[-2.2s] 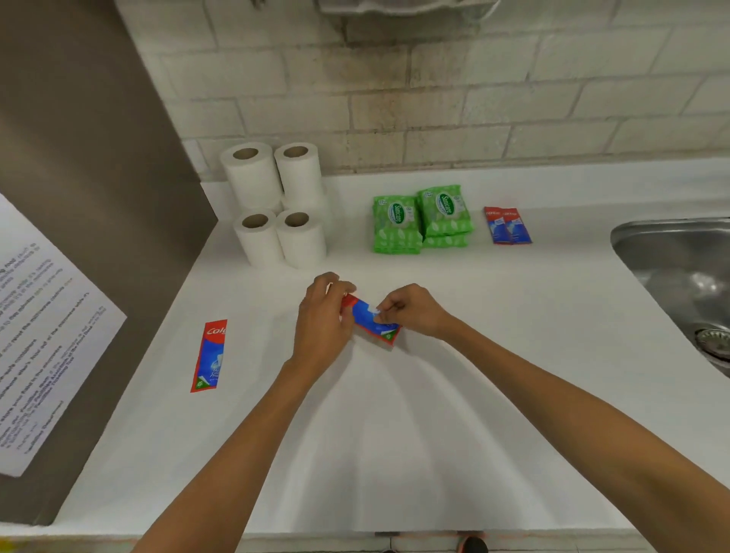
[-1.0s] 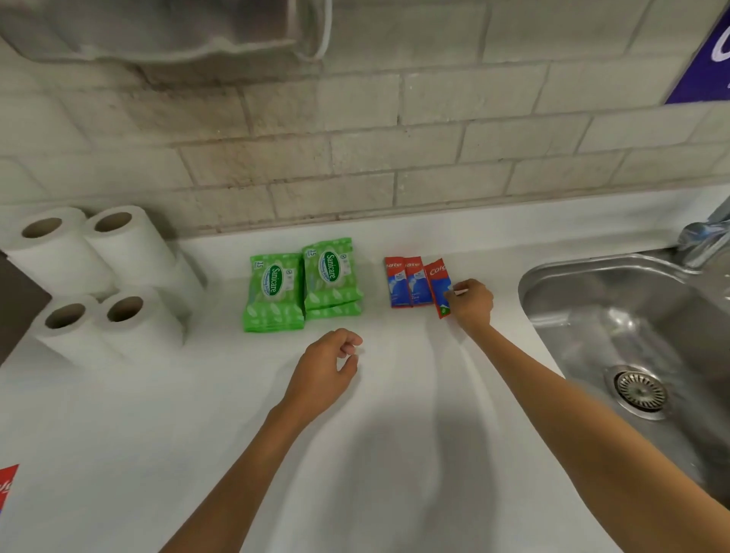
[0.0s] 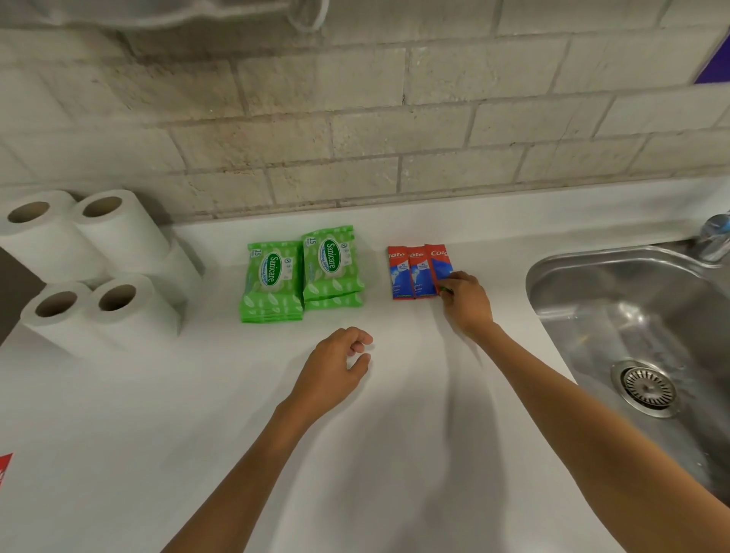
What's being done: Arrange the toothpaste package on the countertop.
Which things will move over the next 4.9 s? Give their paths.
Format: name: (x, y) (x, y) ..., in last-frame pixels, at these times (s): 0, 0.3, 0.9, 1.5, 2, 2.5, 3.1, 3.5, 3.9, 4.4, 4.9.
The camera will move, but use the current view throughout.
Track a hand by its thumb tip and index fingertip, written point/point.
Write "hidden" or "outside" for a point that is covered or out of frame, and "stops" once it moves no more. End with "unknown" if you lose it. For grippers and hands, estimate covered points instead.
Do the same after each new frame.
red and blue toothpaste sachet: (3, 466) (3, 466) (3, 466) (31, 466) (62, 449) (147, 439) (369, 322) (439, 291) (470, 280) (458, 272) (457, 269)
left hand: (366, 352)/(370, 337) (359, 352)/(363, 337) (199, 402)/(201, 385) outside (11, 500)/outside (82, 460)/(90, 450) (348, 334)/(349, 320) (409, 304)/(411, 291) (404, 312)/(406, 302) (413, 311)/(412, 300) (439, 294)/(437, 274)
right hand: (443, 288)/(440, 282) (435, 288)/(435, 277) (226, 363)/(230, 364) (55, 468)/(51, 469) (55, 468)/(59, 465) (112, 441)/(130, 425) (373, 348)/(373, 346) (449, 303)/(448, 307) (481, 282)/(485, 293) (470, 270)/(475, 260) (460, 291)/(463, 273)

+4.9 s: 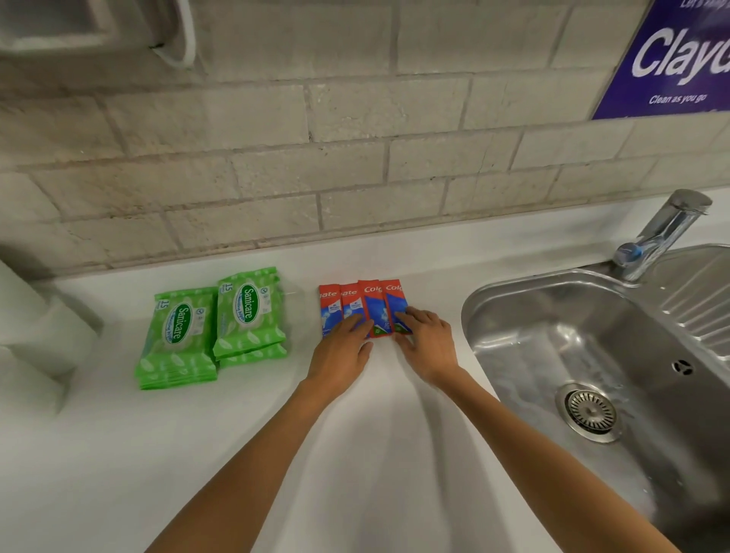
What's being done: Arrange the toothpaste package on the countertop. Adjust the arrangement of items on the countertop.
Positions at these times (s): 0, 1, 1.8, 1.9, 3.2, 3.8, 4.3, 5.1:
left hand: (370, 337)/(369, 313) (381, 332)/(379, 310) (383, 332)/(375, 305) (369, 324)/(362, 297) (355, 332)/(336, 302) (358, 327)/(343, 296) (226, 319)/(214, 298) (235, 348)/(220, 339)
right hand: (394, 330)/(398, 310) (405, 326)/(399, 310) (404, 326)/(400, 310) (400, 322)/(397, 305) (373, 329)/(375, 300) (372, 320)/(372, 294) (297, 311)/(308, 295) (261, 316)/(262, 314)

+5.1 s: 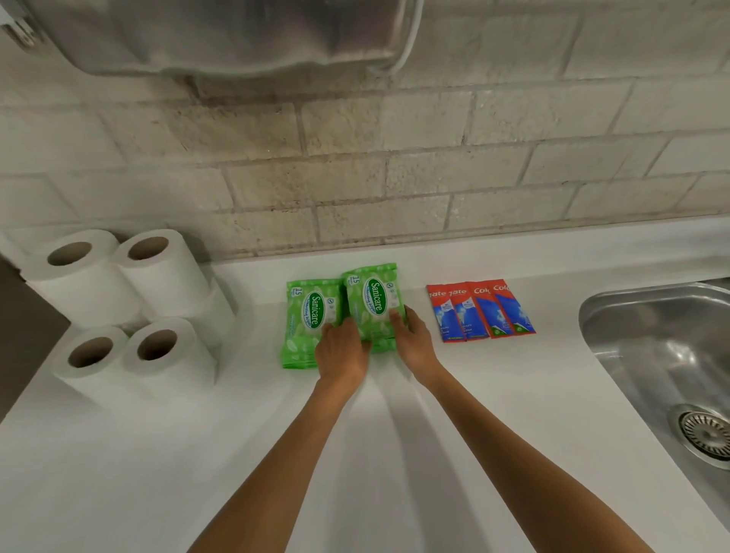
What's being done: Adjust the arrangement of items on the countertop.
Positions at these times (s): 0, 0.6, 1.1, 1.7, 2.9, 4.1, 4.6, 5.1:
left hand: (365, 337)/(349, 327) (341, 316)/(333, 302) (310, 319)/(299, 329) (286, 322)/(285, 314) (285, 325)/(285, 315) (219, 386)/(232, 375) outside/(7, 380) (36, 323)/(76, 320)
right hand: (392, 309)/(386, 308) (391, 311)/(385, 314) (382, 300)/(379, 300) (378, 304)/(372, 299) (374, 303)/(367, 300) (297, 349)/(295, 340) (211, 311)/(225, 300) (199, 304)/(219, 305)

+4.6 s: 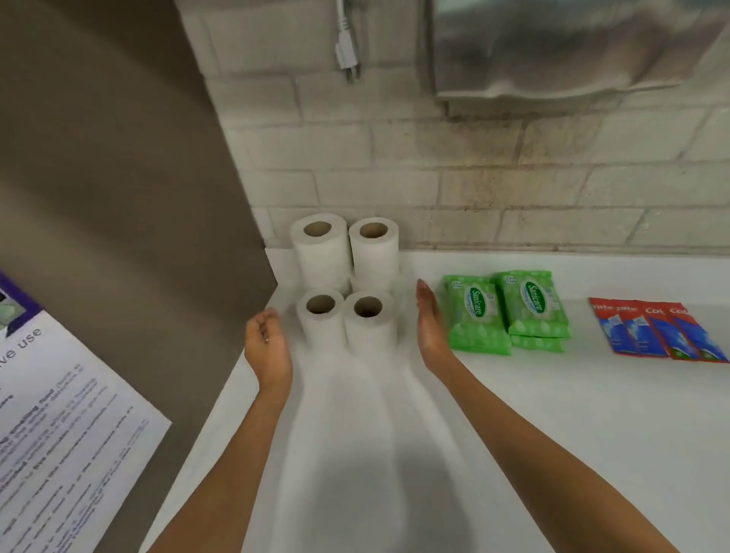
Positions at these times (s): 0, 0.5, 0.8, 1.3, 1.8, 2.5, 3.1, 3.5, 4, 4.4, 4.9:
white toilet paper roll: (324, 322) (324, 322) (324, 322) (324, 322) (324, 322) (313, 314) (303, 185) (306, 205) stops
white toilet paper roll: (371, 324) (371, 324) (371, 324) (371, 324) (371, 324) (362, 320) (370, 187) (367, 203) stops
left hand: (273, 315)/(279, 311) (283, 276)/(295, 280) (298, 277)/(325, 283) (293, 277)/(319, 281) (291, 295)/(295, 291) (330, 327)/(299, 290) (318, 193)/(281, 165) (320, 211)/(286, 186) (322, 210)/(287, 183) (279, 229)/(281, 230) (287, 248)/(303, 253)
right hand: (419, 285)/(418, 280) (395, 280)/(393, 286) (394, 274)/(392, 277) (385, 276)/(386, 279) (384, 300)/(397, 290) (336, 331)/(367, 291) (343, 193)/(385, 160) (343, 207)/(380, 176) (343, 207)/(381, 172) (395, 247)/(412, 245) (383, 260)/(396, 259)

